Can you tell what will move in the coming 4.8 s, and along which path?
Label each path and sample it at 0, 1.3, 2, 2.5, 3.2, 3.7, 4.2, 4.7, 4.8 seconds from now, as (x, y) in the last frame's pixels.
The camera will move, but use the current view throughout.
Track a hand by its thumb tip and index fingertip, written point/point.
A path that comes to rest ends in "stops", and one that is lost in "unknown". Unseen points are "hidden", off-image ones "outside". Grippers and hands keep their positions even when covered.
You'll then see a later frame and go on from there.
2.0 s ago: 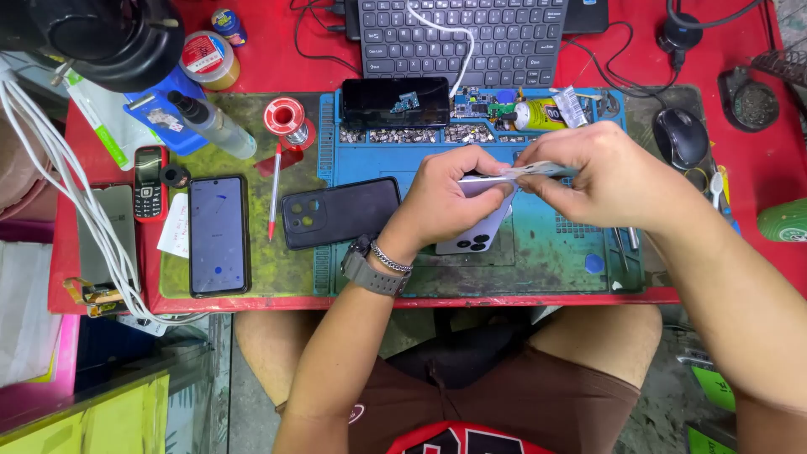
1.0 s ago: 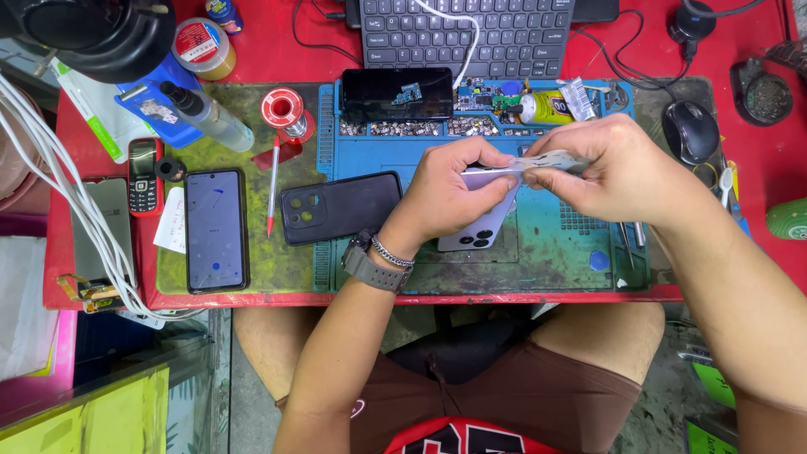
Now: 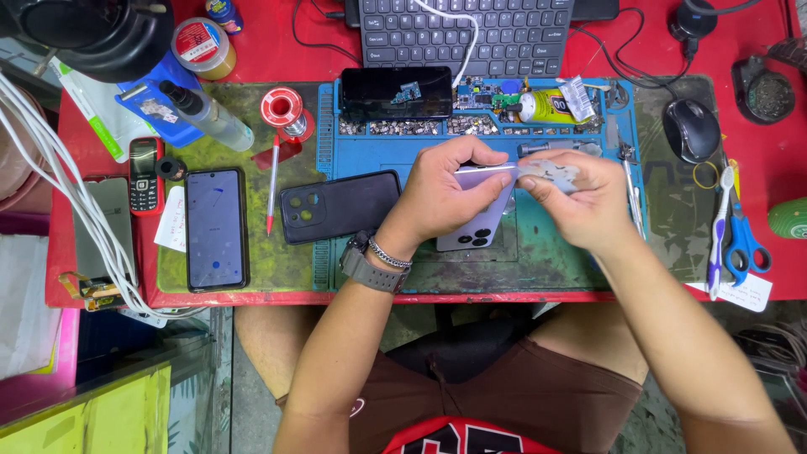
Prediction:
lavender smartphone: (479, 209) (483, 216) (482, 217) (482, 221) (482, 219) (408, 251) (403, 261) stops
worn thin pry card: (549, 175) (547, 187) (546, 187) (541, 192) (551, 204) (478, 278) (478, 305) stops
clear spray bottle with black nozzle: (212, 120) (212, 120) (212, 120) (212, 120) (212, 120) (212, 120) (212, 120) (242, 141) (346, 167)
left hand: (501, 176)/(504, 160) (507, 188)/(510, 173) (508, 198)/(507, 186) (509, 204)/(513, 189) (505, 252)/(474, 165) (419, 270)/(438, 262) (436, 289)/(445, 290) stops
right hand: (520, 179)/(526, 181) (523, 194)/(527, 199) (527, 186)/(526, 191) (525, 196)/(522, 195) (559, 201)/(553, 174) (609, 195)/(619, 176) (303, 160)/(286, 108) (223, 156)/(201, 100) (322, 173)/(296, 112)

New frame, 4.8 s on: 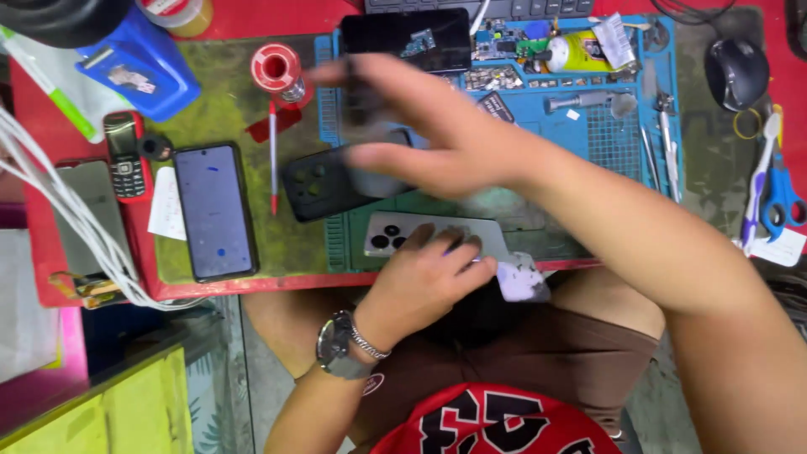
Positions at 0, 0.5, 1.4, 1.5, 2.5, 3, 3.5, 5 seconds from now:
worn thin pry card: (521, 279) (525, 276) (524, 274) (525, 272) (528, 257) stops
clear spray bottle with black nozzle: (376, 141) (575, 288) (571, 254) (571, 252) (562, 252) (553, 257) (547, 256) (541, 252)
left hand: (471, 268)/(485, 264) (478, 258)/(500, 257) (494, 259)/(508, 251) (491, 258)/(507, 250) (476, 251)/(510, 237) (470, 253)/(512, 239) (465, 256)/(510, 239) (464, 257)/(509, 239)
right hand: (354, 153)/(318, 78) (551, 298)/(555, 228) (559, 272)/(542, 220) (560, 269)/(544, 216) (561, 270)/(536, 221) (559, 266)/(530, 232) (555, 258)/(529, 233) (549, 251)/(527, 231)

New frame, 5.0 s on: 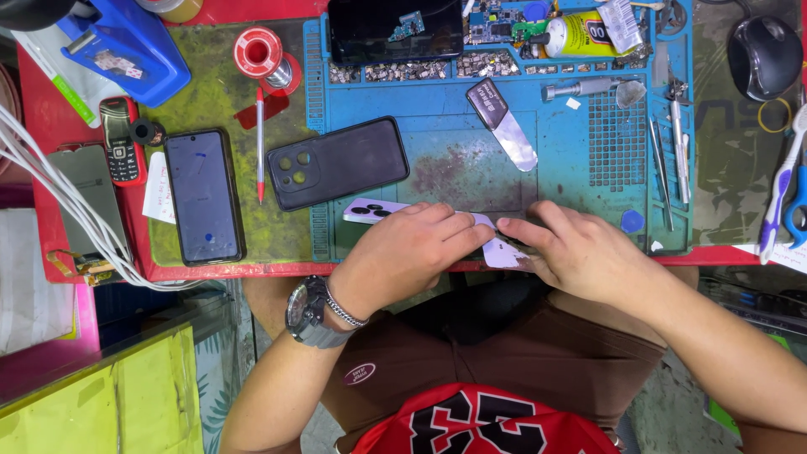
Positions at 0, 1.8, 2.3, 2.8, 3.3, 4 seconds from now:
lavender smartphone: (419, 216) (404, 245) (419, 237) (422, 235) stops
worn thin pry card: (504, 252) (472, 295) (501, 280) (504, 272) (506, 269) (503, 265)
clear spray bottle with black nozzle: (527, 245) (187, 71) stops
left hand: (443, 247)/(487, 229) (450, 281)/(459, 275) (458, 263)/(470, 255) (452, 259)/(471, 243) (450, 257)/(470, 242) (446, 252)/(467, 243)
right hand: (534, 243)/(509, 222) (250, 102)/(223, 74) (512, 274)/(502, 254) (522, 250)/(500, 244) (517, 244)/(498, 235) (515, 244)/(499, 233)

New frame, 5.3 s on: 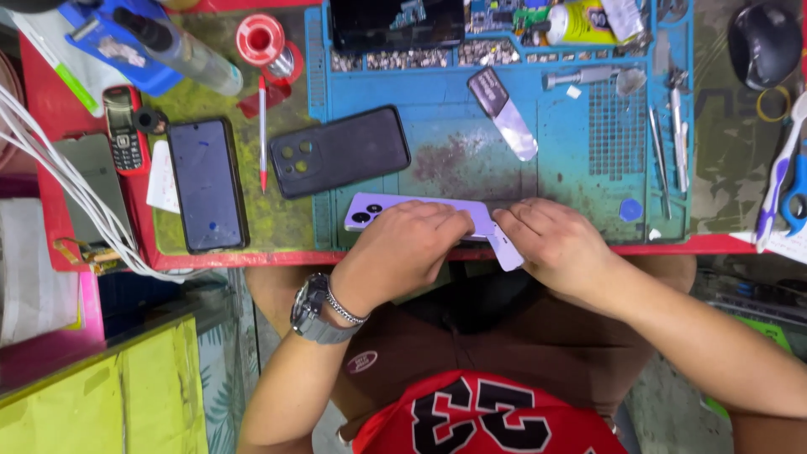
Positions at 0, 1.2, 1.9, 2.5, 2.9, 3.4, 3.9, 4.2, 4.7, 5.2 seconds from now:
lavender smartphone: (419, 216) (418, 220) (417, 220) (435, 199) (509, 170) (520, 166) (512, 164) (517, 168) (516, 163) (512, 157)
worn thin pry card: (504, 248) (504, 253) (501, 256) (531, 220) (595, 181) (570, 164) (557, 161) (566, 166) (557, 160) (563, 156)
left hand: (456, 244)/(466, 229) (453, 244)/(465, 229) (450, 245)/(460, 238) (465, 216)/(465, 198) (541, 190)/(515, 138) (536, 172)/(552, 149) (526, 170)/(542, 150) (534, 172)/(548, 153) (531, 168)/(546, 148) (529, 169)/(542, 147)
right hand: (513, 232)/(499, 218) (519, 240)/(504, 223) (515, 235)/(501, 220) (524, 235)/(523, 191) (575, 176)/(576, 176) (566, 162)/(559, 167) (555, 158)/(549, 168) (559, 157)/(558, 170) (552, 156)/(549, 167) (552, 149)/(551, 161)

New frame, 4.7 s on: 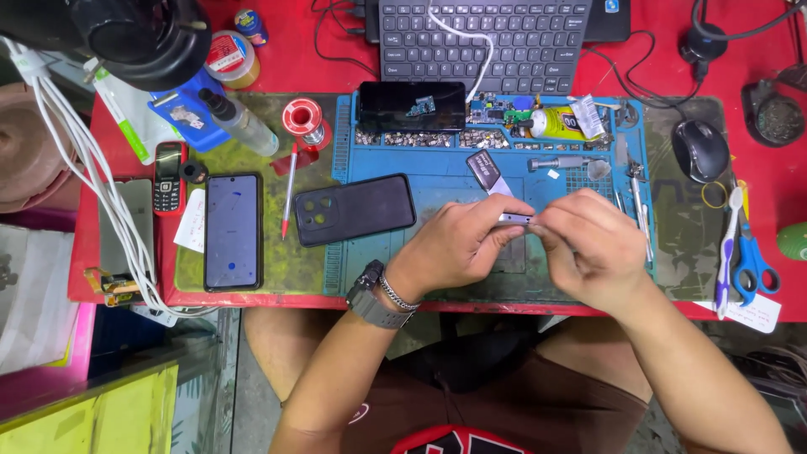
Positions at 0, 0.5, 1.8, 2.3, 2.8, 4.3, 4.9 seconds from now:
lavender smartphone: (507, 223) (504, 219) (506, 221) (504, 220) (511, 220) (523, 226) (538, 232)
worn thin pry card: (540, 223) (544, 220) (557, 223) (557, 217) (538, 221) (554, 233) (556, 237)
left hand: (519, 228)/(531, 214) (517, 229)/(528, 213) (517, 227)/(529, 210) (511, 227)/(523, 210) (522, 228)/(532, 212) (535, 239)/(542, 221) (536, 242)/(545, 227)
right hand: (535, 220)/(533, 229) (535, 215)/(535, 224) (541, 209)/(540, 216) (539, 212)/(542, 211) (538, 215)/(532, 225) (555, 233)/(549, 231) (575, 231)/(556, 231)

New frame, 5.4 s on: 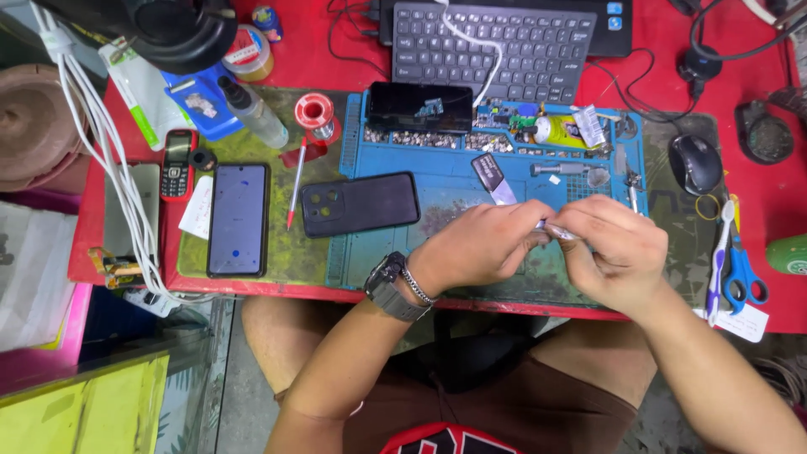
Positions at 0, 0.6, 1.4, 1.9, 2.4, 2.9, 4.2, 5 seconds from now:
lavender smartphone: (532, 231) (533, 238) (523, 244) (522, 244) (513, 245) (510, 244) (535, 232) (509, 247)
worn thin pry card: (561, 232) (548, 241) (602, 258) (587, 253) (560, 252) (554, 249) (589, 262) (565, 266)
left hand: (540, 240)/(541, 226) (526, 246)/(535, 237) (495, 241)/(506, 228) (502, 240)/(510, 228) (502, 240)/(510, 231) (501, 239)/(509, 228) (550, 254)/(541, 217) (516, 249)/(517, 248)
right hand: (569, 222)/(552, 226) (566, 237)/(545, 231) (580, 251)/(580, 251) (576, 243)/(577, 253) (558, 242)/(551, 248) (547, 240)/(544, 248) (570, 258)/(569, 248) (550, 260)/(550, 257)

